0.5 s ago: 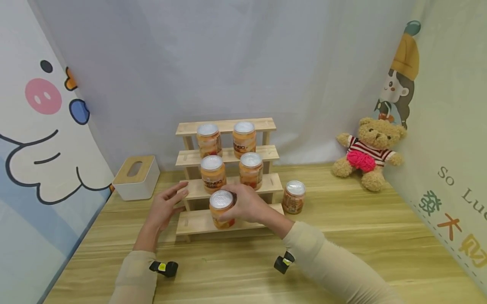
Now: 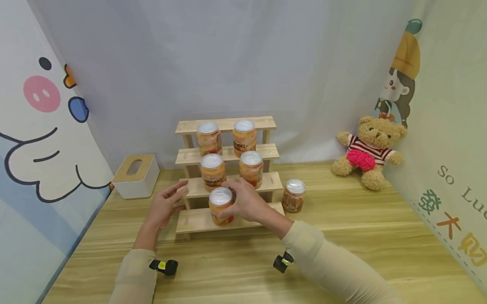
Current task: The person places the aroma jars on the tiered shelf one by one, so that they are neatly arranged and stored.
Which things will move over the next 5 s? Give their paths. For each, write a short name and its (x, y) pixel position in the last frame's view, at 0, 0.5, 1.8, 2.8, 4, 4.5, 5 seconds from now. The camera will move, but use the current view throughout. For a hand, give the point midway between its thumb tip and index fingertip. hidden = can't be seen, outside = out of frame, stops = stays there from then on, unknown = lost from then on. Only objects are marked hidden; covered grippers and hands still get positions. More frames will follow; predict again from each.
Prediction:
orange aroma jar with silver lid: (293, 196) (293, 196) (293, 196) (293, 195) (296, 193) (299, 186) (293, 188)
right hand: (217, 199) (220, 195) (287, 179) (286, 188) (290, 187) (293, 180) (287, 182)

